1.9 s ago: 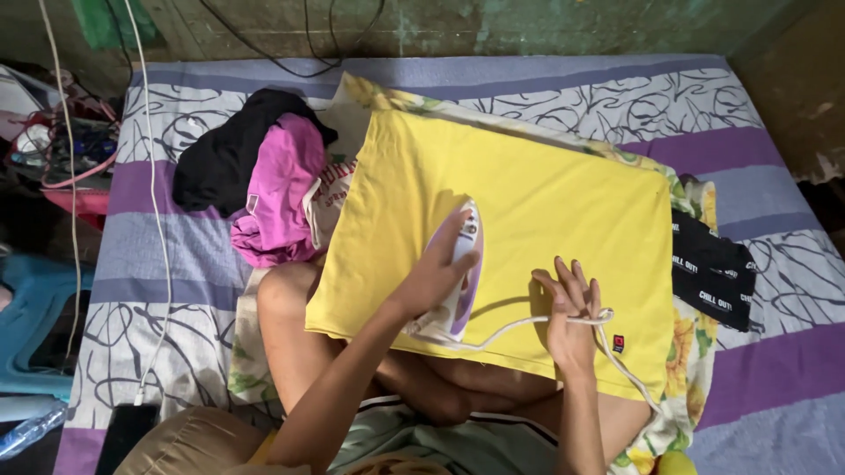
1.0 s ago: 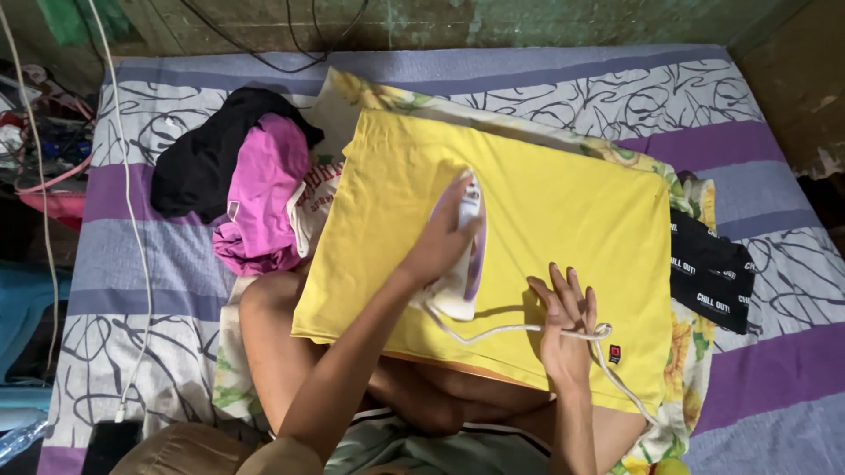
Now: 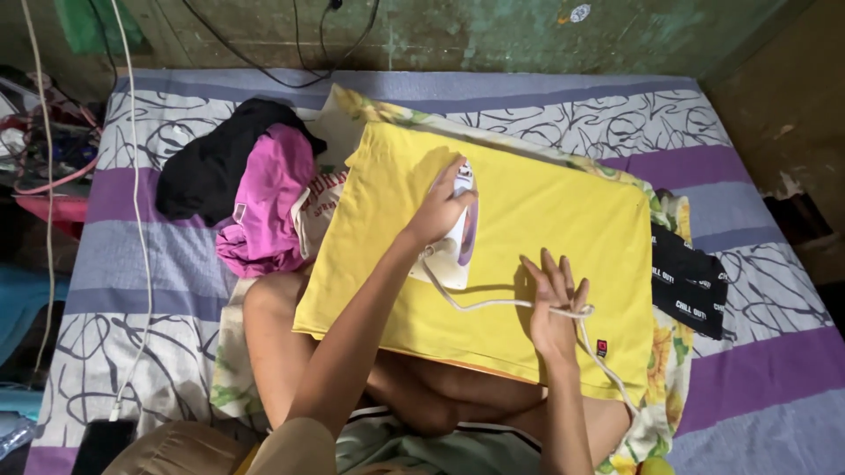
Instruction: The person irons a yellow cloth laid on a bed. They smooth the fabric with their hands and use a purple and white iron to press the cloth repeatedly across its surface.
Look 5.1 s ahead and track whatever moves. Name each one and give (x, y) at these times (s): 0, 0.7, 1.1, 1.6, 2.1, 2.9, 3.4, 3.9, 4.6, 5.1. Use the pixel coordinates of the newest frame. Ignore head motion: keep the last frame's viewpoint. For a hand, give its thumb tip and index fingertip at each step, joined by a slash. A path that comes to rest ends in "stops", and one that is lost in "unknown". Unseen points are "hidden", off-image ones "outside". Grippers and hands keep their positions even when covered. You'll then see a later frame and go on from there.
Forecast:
purple and white iron: (452, 228) (432, 262) (427, 276) (428, 303) (433, 299) (413, 249) (449, 293) (446, 253) (432, 203) (443, 248)
left hand: (476, 195)/(465, 159) (459, 235)/(450, 195) (452, 256)/(446, 212) (456, 290)/(447, 240) (459, 285)/(447, 237) (429, 218)/(414, 181) (479, 280)/(469, 232) (473, 231)/(458, 190) (454, 171)/(437, 139) (469, 222)/(456, 181)
right hand: (545, 285)/(521, 261) (546, 293)/(520, 272) stops

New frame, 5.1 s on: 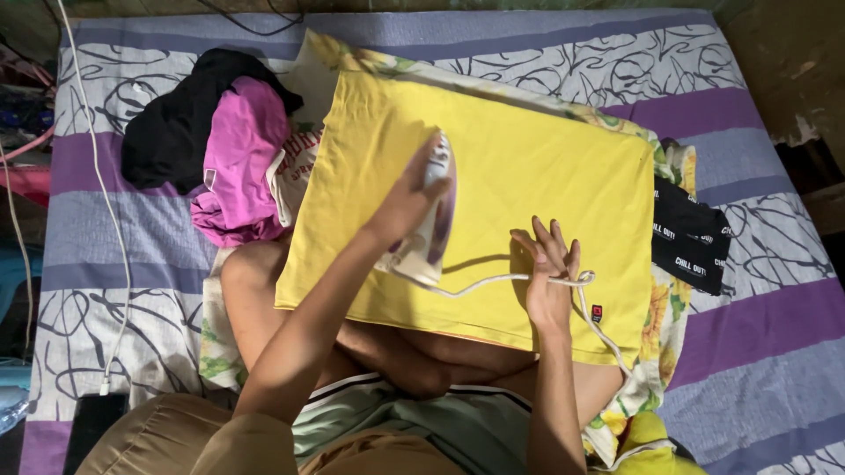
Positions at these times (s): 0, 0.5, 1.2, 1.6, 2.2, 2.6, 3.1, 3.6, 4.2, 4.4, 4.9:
purple and white iron: (425, 211) (455, 212) (439, 154) (429, 166) (467, 198) (475, 181) (436, 163) (411, 165) (409, 213) (405, 235) (390, 277)
left hand: (453, 182)/(439, 135) (485, 186)/(478, 140) (456, 109)/(442, 75) (454, 129)/(440, 90) (501, 172)/(492, 126) (508, 155)/(496, 111) (465, 131)/(456, 94) (433, 127)/(422, 90) (434, 181)/(420, 137) (428, 208)/(420, 162) (401, 241)/(393, 197)

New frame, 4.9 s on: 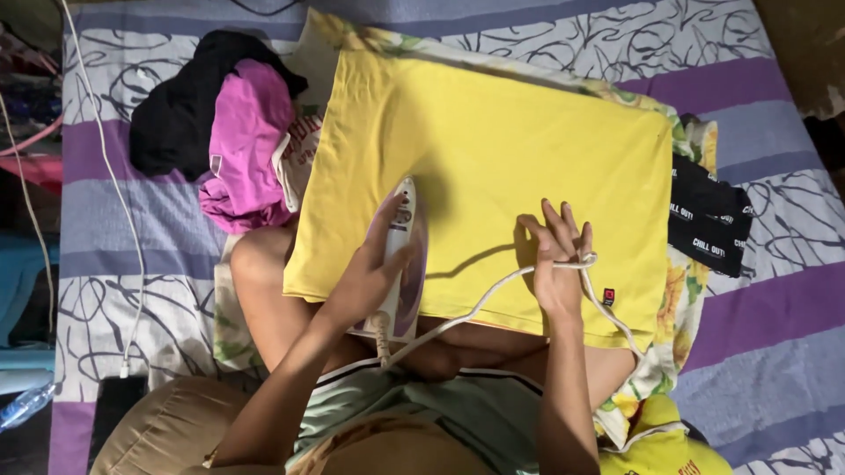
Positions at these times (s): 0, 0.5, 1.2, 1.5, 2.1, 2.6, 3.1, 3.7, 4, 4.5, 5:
purple and white iron: (395, 261) (368, 221) (371, 232) (344, 241) (400, 245) (362, 218) (346, 246) (345, 238) (347, 239) (370, 246) (375, 211)
left hand: (405, 224)/(397, 179) (380, 189)/(367, 147) (385, 196)/(364, 151) (345, 204)/(321, 166) (420, 218)/(406, 170) (379, 179)/(360, 135) (356, 215)/(333, 170) (348, 209)/(327, 165) (356, 207)/(332, 163) (388, 219)/(370, 167) (388, 177)/(374, 133)
right hand: (542, 240)/(518, 222) (548, 241)/(522, 223) (562, 249)/(535, 231) (549, 244)/(528, 225) (545, 241)/(524, 214) (551, 250)/(529, 224) (546, 252)/(523, 226) (558, 255)/(533, 220) (547, 262)/(527, 218) (496, 268)/(501, 221) (497, 268)/(499, 226)

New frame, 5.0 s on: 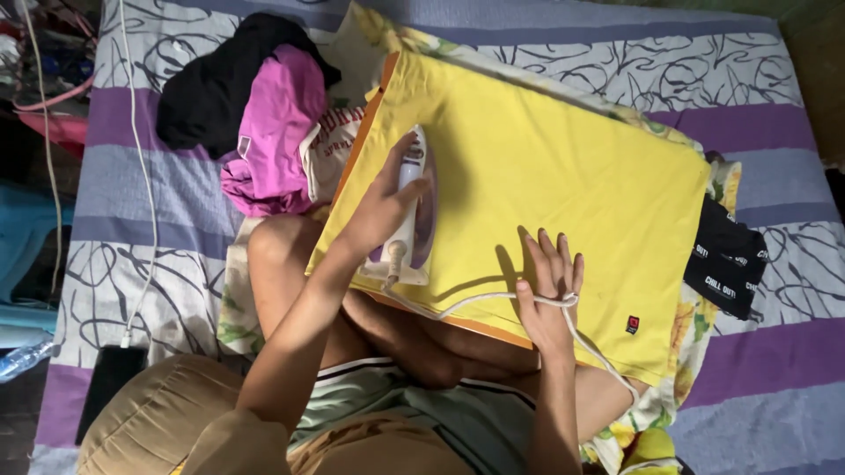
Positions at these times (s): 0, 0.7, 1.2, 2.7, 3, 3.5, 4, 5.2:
purple and white iron: (405, 211) (406, 253) (408, 225) (422, 238) (441, 171) (394, 149) (429, 215) (427, 150)
left hand: (423, 178)/(413, 133) (432, 227)/(425, 174) (441, 203)/(431, 147) (448, 214)/(440, 163) (475, 143)/(459, 98) (406, 108)/(394, 56) (459, 183)/(450, 134) (456, 110)/(446, 69)
right hand: (520, 282)/(525, 240) (521, 278)/(520, 246) (521, 278)/(517, 249) (529, 278)/(516, 253) (533, 279)/(517, 251) stops

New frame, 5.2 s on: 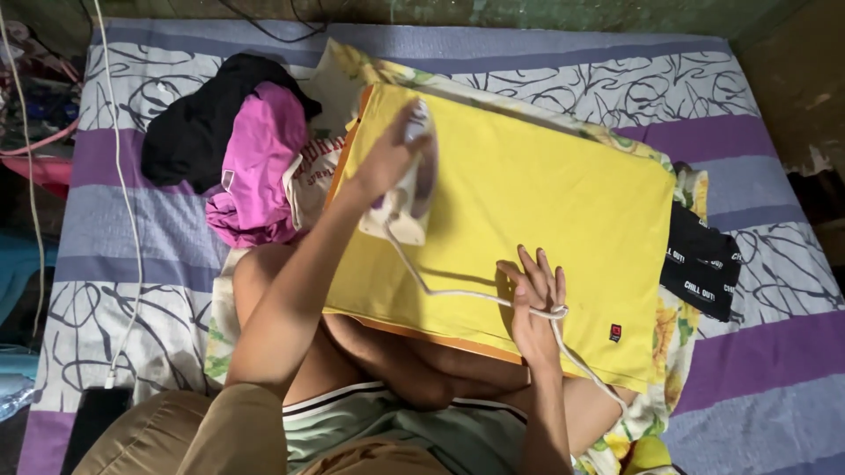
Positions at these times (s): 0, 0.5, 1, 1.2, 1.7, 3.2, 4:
purple and white iron: (404, 174) (413, 167) (383, 147) (396, 164) (446, 166) (396, 191) (394, 151)
left hand: (429, 136)/(418, 99) (442, 130)/(426, 92) (392, 104)/(379, 69) (414, 121)/(396, 86) (477, 129)/(464, 93) (424, 154)/(406, 115) (406, 105)/(389, 73)

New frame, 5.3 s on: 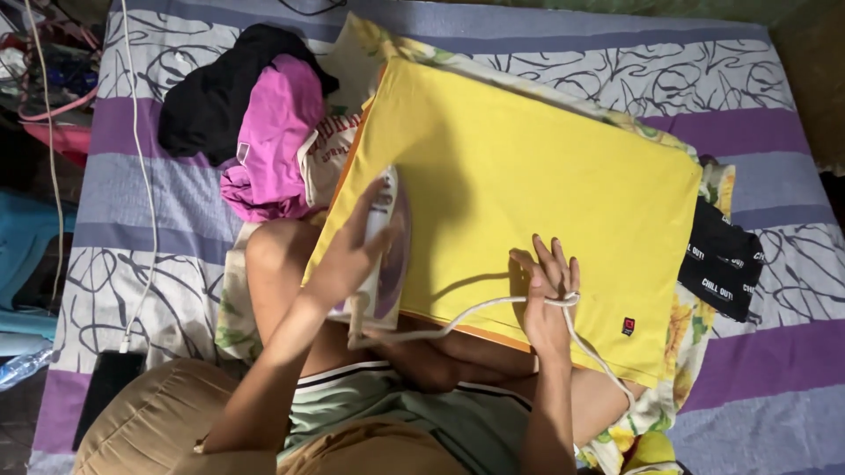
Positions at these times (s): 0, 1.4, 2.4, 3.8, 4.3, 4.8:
purple and white iron: (376, 251) (431, 127) (433, 212) (459, 225) (468, 141) (466, 141)
left hand: (390, 232)/(382, 181) (452, 84)/(442, 47) (462, 197)/(487, 159) (506, 209)/(503, 155) (493, 93)/(477, 60) (491, 96)/(486, 62)
right hand: (540, 279)/(509, 259) (536, 272)/(514, 248) (538, 278)/(512, 253) (555, 280)/(541, 239) (555, 279)/(527, 249) (547, 278)/(526, 257)

